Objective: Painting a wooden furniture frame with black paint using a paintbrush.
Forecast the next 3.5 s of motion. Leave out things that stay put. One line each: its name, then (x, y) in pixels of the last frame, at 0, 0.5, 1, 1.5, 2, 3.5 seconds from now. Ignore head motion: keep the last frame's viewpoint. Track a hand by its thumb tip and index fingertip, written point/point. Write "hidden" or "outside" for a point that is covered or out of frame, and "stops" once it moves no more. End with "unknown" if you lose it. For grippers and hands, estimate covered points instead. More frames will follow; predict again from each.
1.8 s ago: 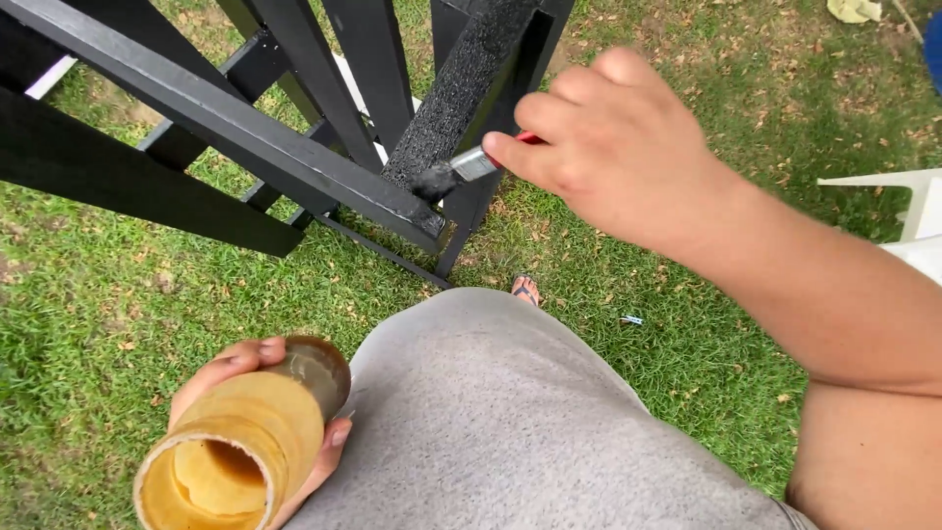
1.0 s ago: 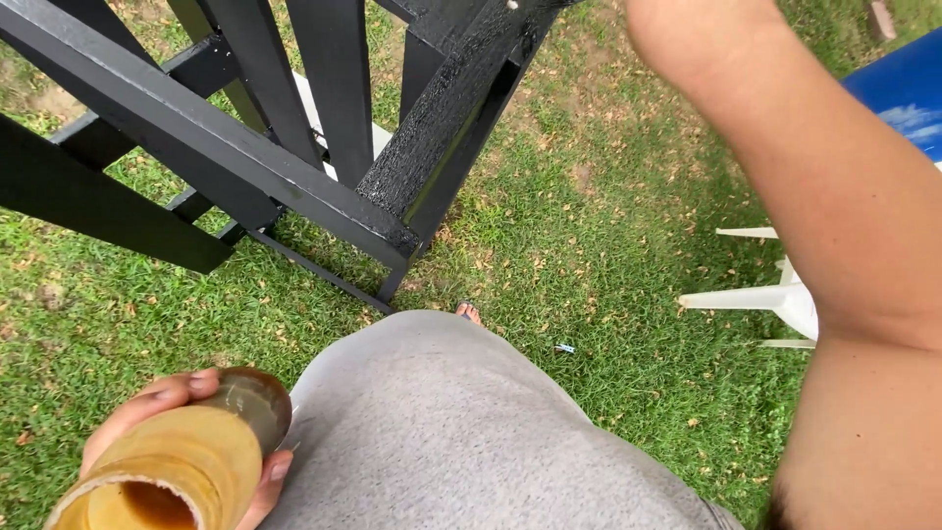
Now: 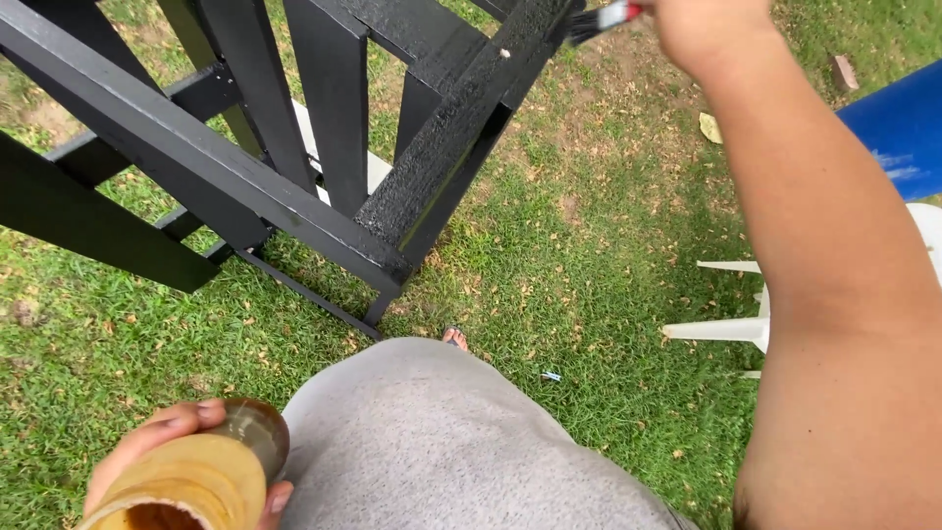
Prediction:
red-handled paintbrush: (610, 86) (616, 139) (497, 115) (434, 146) (451, 94) (438, 101)
amber-stained open jar: (188, 478) (239, 460) (223, 485) (202, 496) (203, 491) (205, 478)
left hand: (281, 485)/(197, 410) (326, 454)/(245, 378) (316, 471)/(235, 395) (296, 488)/(216, 402) stops

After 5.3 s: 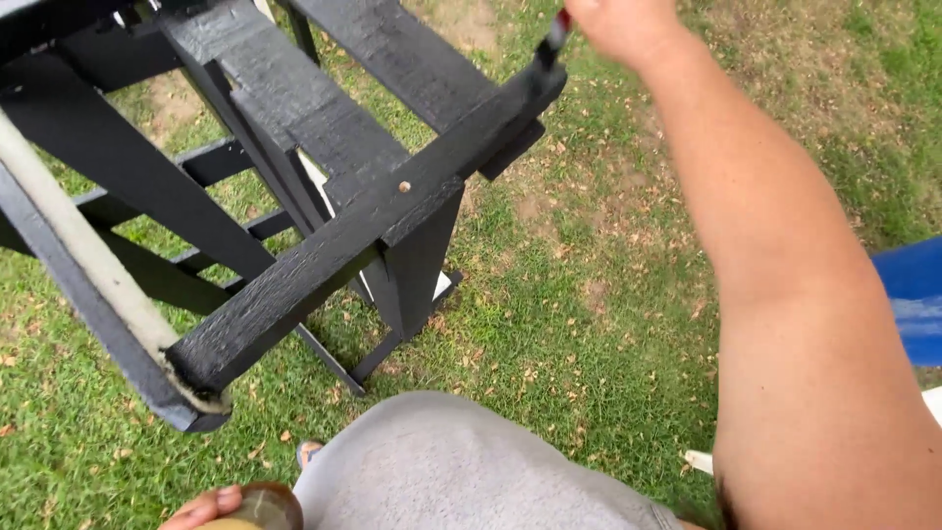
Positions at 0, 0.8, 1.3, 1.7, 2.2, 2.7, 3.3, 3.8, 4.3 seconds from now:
red-handled paintbrush: (564, 21) outside (609, 28) (634, 73) (605, 198) (567, 274) (397, 351) (356, 358) (388, 401)
amber-stained open jar: hidden hidden hidden hidden (338, 490) (341, 523) outside outside outside
right hand: (561, 3)/(567, 37) outside (632, 13)/(618, 22) (649, 72)/(637, 72) (632, 209)/(629, 194) (572, 286)/(580, 279) (403, 359)/(392, 362) (351, 379)/(345, 380) (384, 428)/(392, 398)

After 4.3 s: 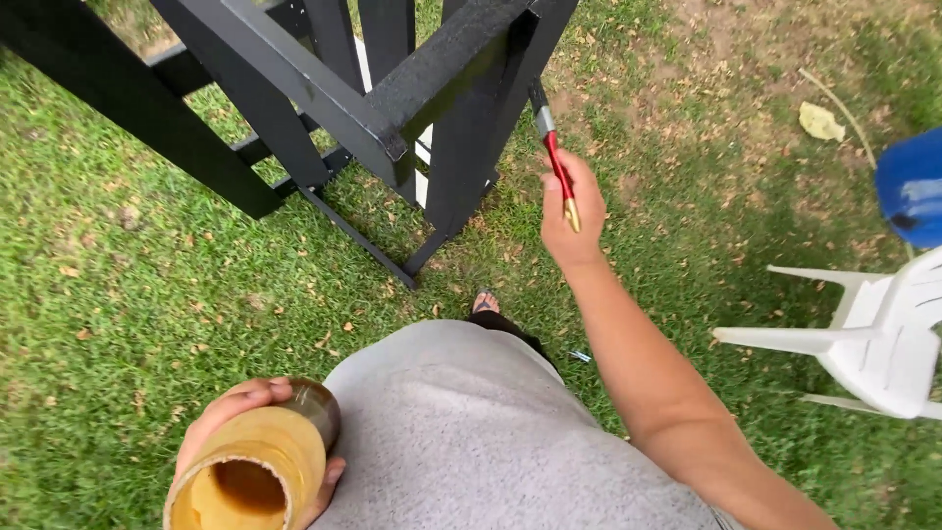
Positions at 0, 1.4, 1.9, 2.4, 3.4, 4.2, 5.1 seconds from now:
red-handled paintbrush: (553, 152) (544, 109) (540, 146) (494, 183) (535, 145) (562, 95) (574, 90)
amber-stained open jar: (258, 459) (277, 434) (276, 423) (262, 415) (257, 424) (251, 429) (243, 420)
left hand: (333, 466)/(257, 390) (345, 457)/(273, 364) (347, 444)/(272, 359) (328, 444)/(261, 352) (326, 449)/(257, 358) (323, 450)/(253, 363) (313, 448)/(246, 361)
right hand: (551, 177)/(555, 151) (538, 139)/(540, 117) (548, 167)/(540, 148) (515, 182)/(499, 174) (544, 166)/(530, 148) (561, 126)/(560, 104) (562, 128)/(566, 99)

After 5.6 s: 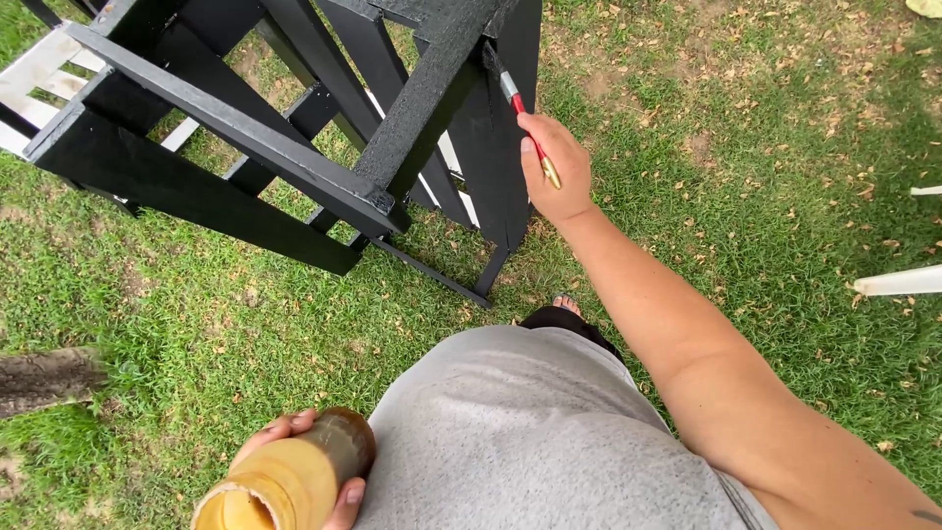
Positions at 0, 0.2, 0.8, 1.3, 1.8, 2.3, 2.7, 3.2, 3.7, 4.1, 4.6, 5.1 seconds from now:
red-handled paintbrush: (520, 107) (505, 114) (505, 119) (512, 134) (625, 159) (722, 9) outside outside outside outside outside outside
amber-stained open jar: (286, 477) (284, 475) (290, 464) (293, 463) (351, 419) (519, 226) (635, 46) outside outside outside outside (604, 18)
left hand: (350, 488)/(279, 425) (352, 486)/(281, 422) (359, 479)/(290, 409) (356, 479)/(288, 413) (417, 428)/(353, 357) (574, 232)/(516, 173) (667, 41)/(609, 14) outside outside outside outside (619, 12)/outside
right hand: (527, 141)/(518, 120) (515, 148)/(505, 123) (521, 150)/(506, 129) (523, 161)/(511, 150) (621, 177)/(625, 155) (749, 16)/(740, 2) outside outside outside outside outside outside

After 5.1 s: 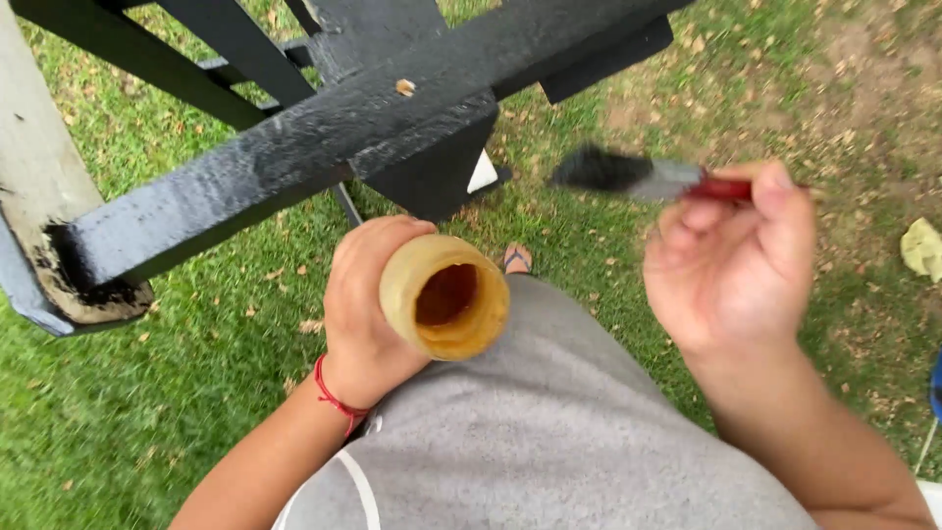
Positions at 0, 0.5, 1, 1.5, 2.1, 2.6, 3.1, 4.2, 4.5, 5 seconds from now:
red-handled paintbrush: (704, 185) (601, 123) (595, 121) (566, 130) (620, 102) (616, 105) (590, 107) (639, 78) (585, 121) (623, 100)
amber-stained open jar: (445, 296) (500, 290) (508, 304) (518, 297) (531, 305) (537, 310) (551, 303) (557, 299) (556, 304) (552, 322)
left hand: (472, 294)/(429, 229) (550, 287)/(483, 226) (551, 300)/(484, 243) (558, 299)/(491, 239) (567, 307)/(499, 248) (572, 313)/(503, 252) (586, 308)/(517, 253) (594, 304)/(524, 245) (593, 307)/(522, 249) (592, 322)/(518, 267)
right hand: (758, 159)/(724, 190) (637, 116)/(614, 122) (617, 118)/(612, 126) (583, 121)/(586, 126) (635, 94)/(634, 105) (629, 98)/(634, 104) (597, 100)/(605, 109) (646, 73)/(645, 79) (595, 114)/(595, 132) (638, 94)/(632, 103)

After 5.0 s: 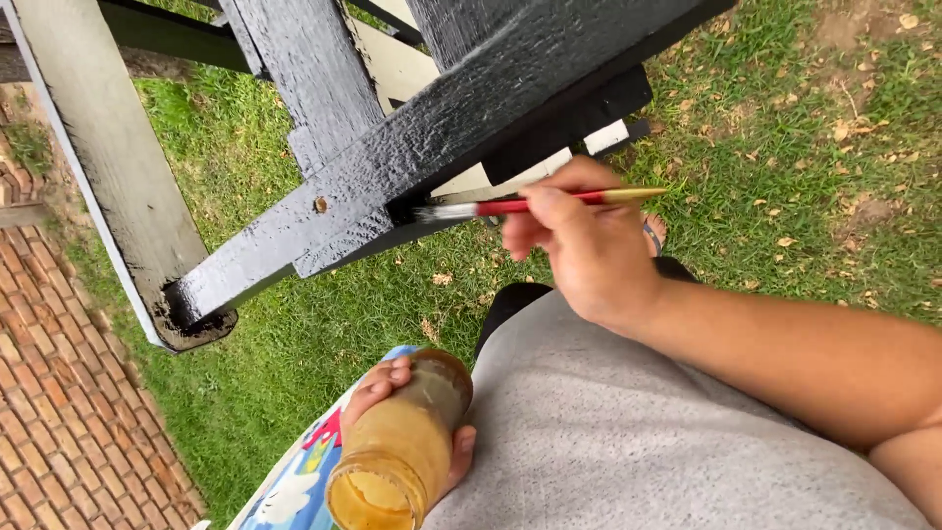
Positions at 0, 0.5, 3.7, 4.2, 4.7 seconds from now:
red-handled paintbrush: (515, 206) (512, 210) outside (308, 487) (398, 367)
amber-stained open jar: (400, 442) (372, 421) (266, 444) (281, 416) (299, 383)
left hand: (464, 440)/(384, 381) (431, 428)/(367, 359) (272, 438)/(243, 388) (291, 424)/(257, 367) (329, 402)/(279, 342)
right hand: (539, 195)/(528, 209) (536, 202)/(534, 218) outside (295, 498)/(318, 512) (428, 388)/(395, 384)

